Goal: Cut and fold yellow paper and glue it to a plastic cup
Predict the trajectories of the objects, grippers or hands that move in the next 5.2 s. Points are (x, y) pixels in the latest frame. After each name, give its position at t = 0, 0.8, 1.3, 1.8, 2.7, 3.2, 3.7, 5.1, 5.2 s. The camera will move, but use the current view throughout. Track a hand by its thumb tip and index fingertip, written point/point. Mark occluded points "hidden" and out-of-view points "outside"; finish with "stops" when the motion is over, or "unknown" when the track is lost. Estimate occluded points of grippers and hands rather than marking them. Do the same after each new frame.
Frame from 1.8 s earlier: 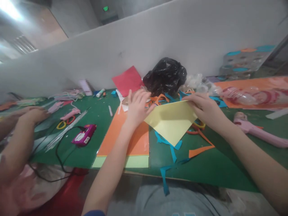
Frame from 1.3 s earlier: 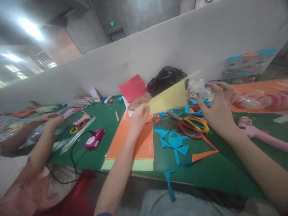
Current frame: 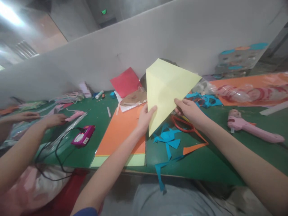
yellow paper sheet: (166, 88) (168, 87) (166, 89) (167, 89) (169, 89) (168, 90) (168, 94) (166, 98) (166, 98)
left hand: (157, 106)/(155, 104) (162, 109)/(162, 109) (157, 107)/(158, 110) (146, 100)/(150, 103) (157, 106)/(158, 116) (156, 105)/(159, 111) (155, 105)/(160, 112) (153, 103)/(159, 105) (153, 103)/(159, 105)

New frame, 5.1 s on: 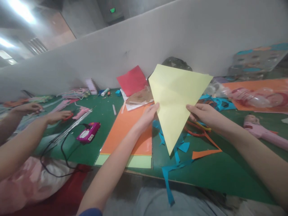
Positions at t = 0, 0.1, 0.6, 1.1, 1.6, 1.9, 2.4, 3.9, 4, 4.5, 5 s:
yellow paper sheet: (176, 98) (176, 99) (175, 100) (175, 100) (173, 101) (172, 102) (172, 103) (171, 109) stops
left hand: (162, 103)/(168, 105) (162, 102)/(167, 105) (161, 102)/(167, 105) (160, 101)/(164, 105) (159, 100)/(163, 104) (158, 100)/(161, 104) (155, 98)/(158, 102) (150, 99)/(152, 102) (148, 98)/(151, 103) (147, 99)/(149, 101) (148, 99)/(147, 100)
right hand: (184, 106)/(194, 119) (184, 106)/(194, 120) (183, 106)/(194, 120) (183, 108)/(192, 121) (181, 107)/(192, 122) (181, 108)/(192, 122) (180, 109)/(192, 123) (178, 111)/(193, 124) stops

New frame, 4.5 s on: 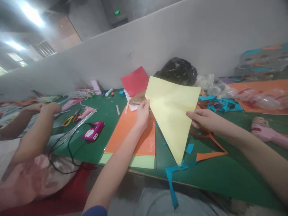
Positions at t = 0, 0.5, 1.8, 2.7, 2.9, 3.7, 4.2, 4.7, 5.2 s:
yellow paper sheet: (174, 110) (175, 111) (175, 112) (179, 103) (180, 101) (182, 100) (206, 77) (197, 84) (195, 86)
long blue paper offcut: (169, 172) (169, 172) (169, 172) (169, 172) (187, 197) (169, 144) (161, 121) (148, 117) (148, 117)
left hand: (151, 99)/(153, 101) (152, 100)/(151, 100) (151, 99)/(154, 101) outside (203, 213)/(210, 209) unknown
right hand: (182, 112)/(197, 126) (182, 113)/(196, 126) (183, 111)/(196, 125) (190, 107)/(196, 120) (190, 106)/(196, 118) (192, 104)/(199, 118) (206, 93)/(209, 107) (204, 96)/(207, 108) (202, 98)/(202, 110)

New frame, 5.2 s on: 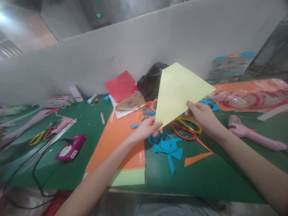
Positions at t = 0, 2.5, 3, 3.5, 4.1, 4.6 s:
yellow paper sheet: (179, 92) hidden hidden (213, 136) (198, 146) (197, 123)
left hand: (165, 123)/(161, 126) (144, 115)/(147, 117) (157, 124)/(154, 114) (151, 120)/(151, 122) (146, 116)/(148, 117) (139, 113)/(140, 115)

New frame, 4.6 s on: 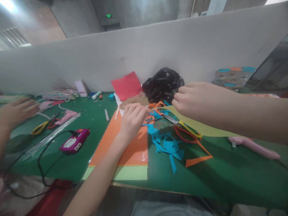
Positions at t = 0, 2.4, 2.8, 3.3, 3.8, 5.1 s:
yellow paper sheet: (202, 126) (188, 128) (169, 114) (178, 99) (166, 85) (179, 103)
left hand: (147, 112)/(147, 114) (142, 110)/(142, 114) (141, 110)/(142, 108) (150, 114)/(146, 97) (149, 111)/(149, 104) (162, 119)/(160, 111)
right hand: (184, 108)/(187, 110) (189, 139)/(186, 119) (198, 119)/(198, 126) (185, 91)/(174, 98) (188, 113)/(187, 109) (179, 117)/(185, 133)

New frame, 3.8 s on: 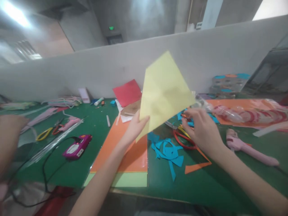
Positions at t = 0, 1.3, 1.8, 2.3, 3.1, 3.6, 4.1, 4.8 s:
yellow paper sheet: (163, 93) (177, 109) (177, 109) (175, 111) (173, 116) (174, 116) (174, 116) (170, 138)
left hand: (149, 117)/(148, 111) (160, 125)/(159, 117) (161, 126)/(160, 118) (159, 124)/(162, 128) (160, 127)/(159, 133) (161, 127)/(158, 135) (161, 127)/(158, 136) (160, 131)/(161, 138)
right hand: (184, 120)/(183, 116) (176, 123)/(183, 139) (176, 123)/(183, 139) (176, 124)/(184, 140) (177, 126)/(187, 141) (179, 126)/(184, 142) unknown

